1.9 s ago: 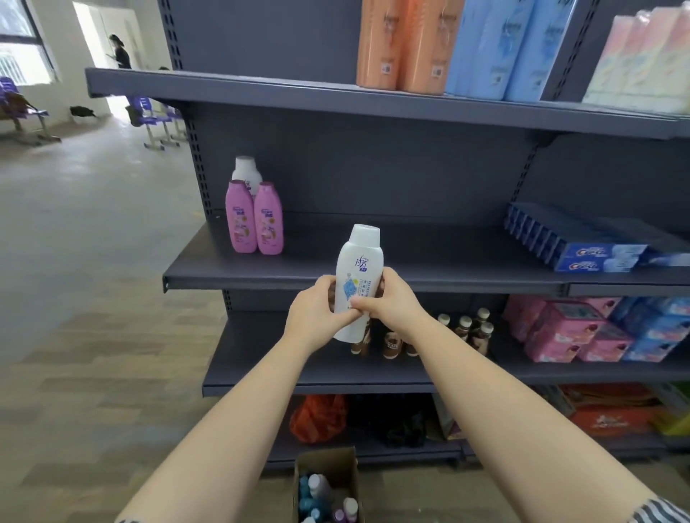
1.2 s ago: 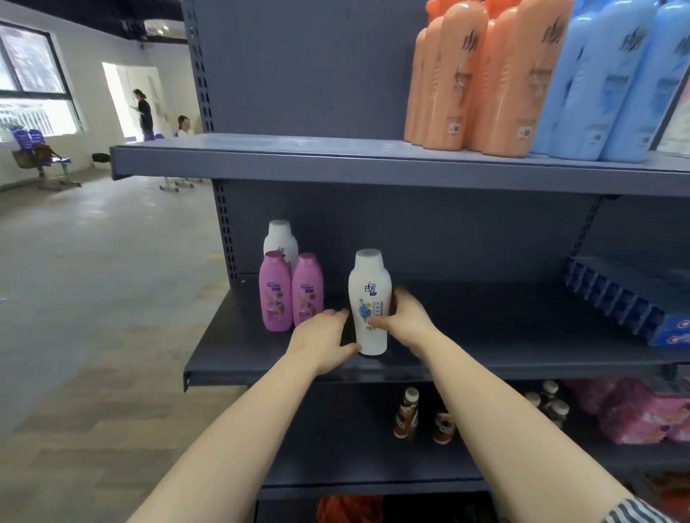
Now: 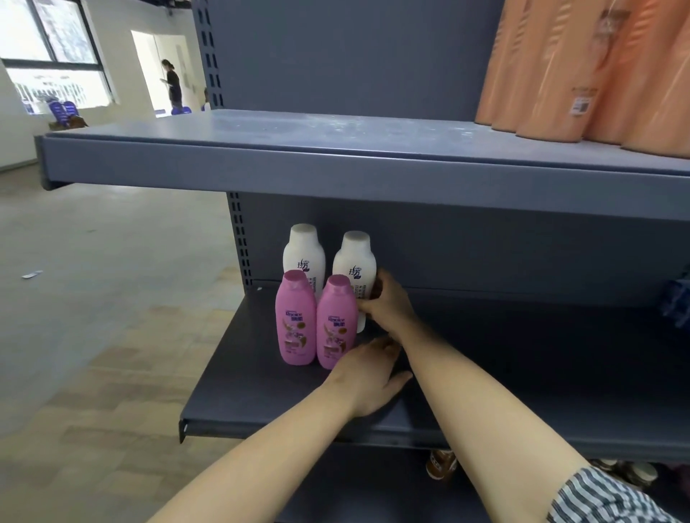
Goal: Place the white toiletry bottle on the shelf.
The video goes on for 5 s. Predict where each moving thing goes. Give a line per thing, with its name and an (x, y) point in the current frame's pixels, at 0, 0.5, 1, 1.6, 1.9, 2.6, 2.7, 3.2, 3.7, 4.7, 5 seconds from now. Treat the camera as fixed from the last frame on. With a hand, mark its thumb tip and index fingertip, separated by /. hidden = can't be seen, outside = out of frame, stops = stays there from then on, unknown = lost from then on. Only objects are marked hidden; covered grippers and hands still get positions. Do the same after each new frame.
white toiletry bottle: (355, 273) (347, 267) (348, 267) (347, 266) (356, 266) (355, 268) (356, 268) (346, 260) stops
left hand: (410, 367)/(399, 342) (404, 374)/(397, 346) (397, 385)/(392, 353) (295, 329)/(263, 305) (274, 273)/(281, 270) (300, 273)/(305, 274) (299, 273)/(306, 276) (286, 306)/(296, 299) (278, 402)/(266, 372) outside outside
right hand: (346, 301)/(362, 273) (335, 293)/(351, 274) (337, 294)/(354, 279) (333, 300)/(350, 282) (340, 295)/(356, 279) (340, 296)/(355, 277) (340, 297)/(354, 278) (348, 319)/(358, 298) (402, 404)/(402, 364) outside outside

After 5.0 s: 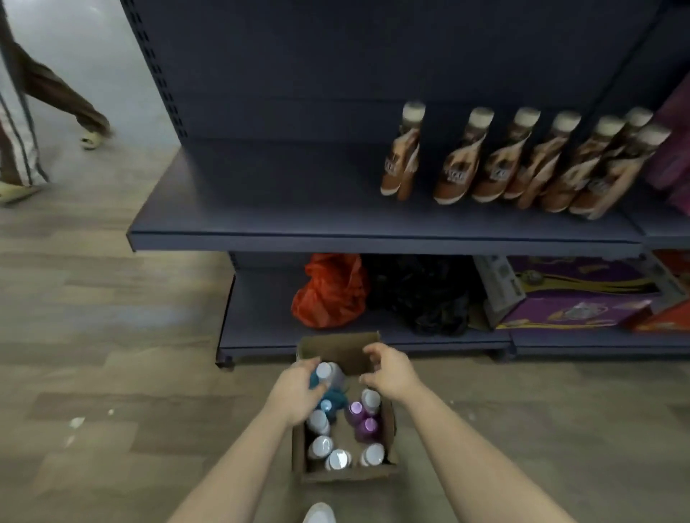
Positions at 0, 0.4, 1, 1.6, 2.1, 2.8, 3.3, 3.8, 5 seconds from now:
white toiletry bottle: (372, 455) (372, 455) (364, 462) (361, 457) (360, 423) (342, 122) outside outside outside
left hand: (327, 383)/(318, 357) (344, 398)/(335, 375) (342, 418)/(339, 397) (341, 424)/(340, 408) (339, 431)/(344, 398) (365, 79)/(318, 103) outside unknown
right hand: (359, 382)/(363, 352) (354, 431)/(355, 415) (368, 461)/(366, 450) (365, 452)/(363, 441) (356, 407)/(356, 384) (353, 180)/(398, 146) outside unknown

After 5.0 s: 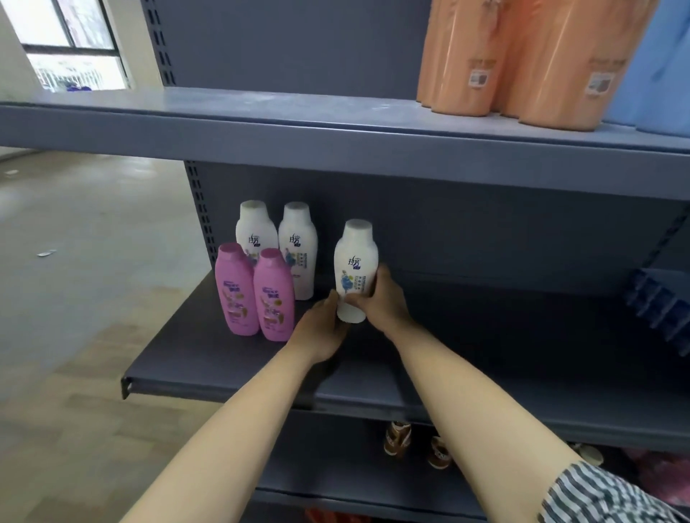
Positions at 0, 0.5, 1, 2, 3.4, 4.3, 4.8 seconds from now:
white toiletry bottle: (355, 270) (344, 257) (337, 254) stops
left hand: (351, 319)/(342, 290) (345, 317)/(332, 284) (346, 321)/(326, 282) (349, 335)/(337, 301) outside outside outside
right hand: (346, 299)/(366, 276) (336, 280)/(354, 261) (330, 280)/(349, 263) (350, 312)/(356, 287) outside outside outside

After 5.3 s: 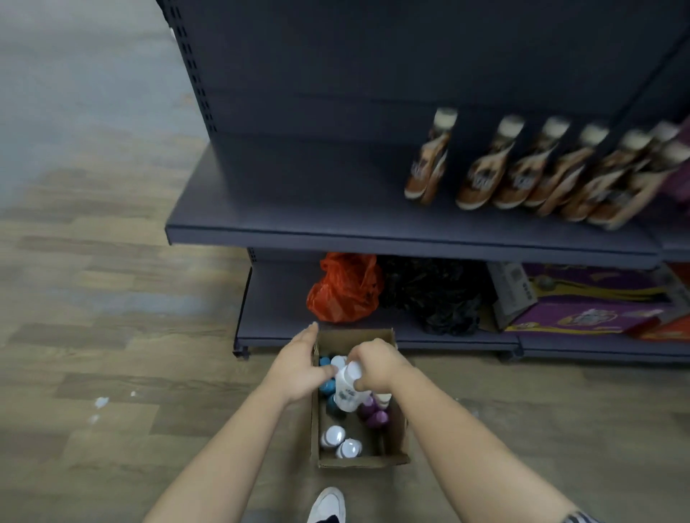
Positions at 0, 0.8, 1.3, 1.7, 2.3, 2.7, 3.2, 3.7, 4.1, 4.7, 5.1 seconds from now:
white toiletry bottle: (349, 387) outside hidden outside outside outside outside outside outside outside outside
left hand: (335, 366)/(314, 319) (427, 36)/(399, 19) outside outside outside outside outside outside outside outside outside
right hand: (358, 384)/(353, 367) outside outside outside outside outside outside outside outside outside outside

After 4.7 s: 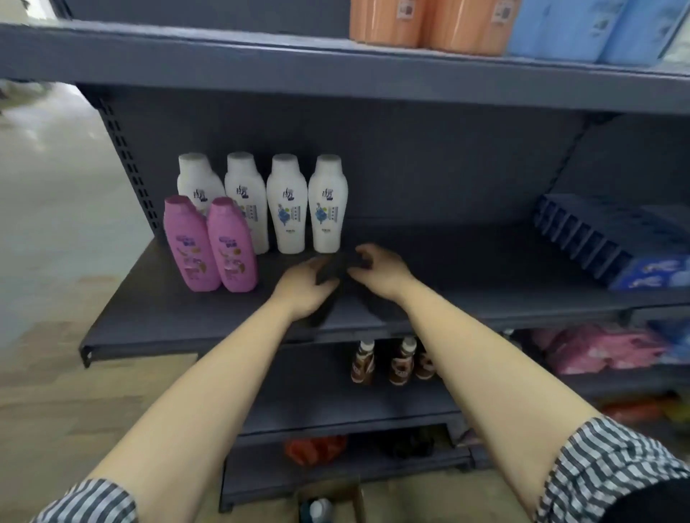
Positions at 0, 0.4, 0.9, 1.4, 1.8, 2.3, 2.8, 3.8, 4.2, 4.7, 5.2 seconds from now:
white toiletry bottle: hidden hidden outside outside outside outside outside (359, 426) (380, 343) (383, 268) (381, 243)
left hand: (338, 279)/(332, 259) (349, 344)/(341, 308) (346, 506)/(330, 462) outside outside outside outside (375, 427)/(355, 400) (378, 363)/(367, 336) (392, 304)/(365, 263) (383, 268)/(374, 266)
right hand: (349, 270)/(357, 251) (369, 325)/(371, 307) (375, 496)/(377, 460) outside outside outside outside (350, 470)/(376, 420) (379, 381)/(377, 336) (364, 318)/(380, 270) (370, 274)/(395, 243)

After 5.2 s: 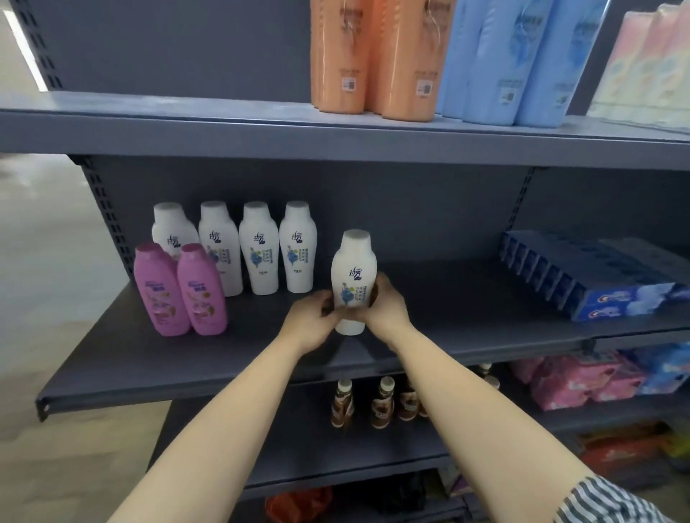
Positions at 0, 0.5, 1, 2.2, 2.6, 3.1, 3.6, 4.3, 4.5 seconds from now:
white toiletry bottle: (353, 281) (342, 257) (335, 252) (337, 233) (337, 233) (337, 233) hidden hidden hidden
left hand: (348, 307)/(342, 305) (336, 283)/(337, 293) (332, 284)/(336, 282) (293, 402)/(294, 370) outside outside outside outside outside
right hand: (337, 313)/(361, 282) (337, 283)/(352, 264) (328, 277)/(345, 259) (362, 410)/(368, 371) outside outside outside outside outside

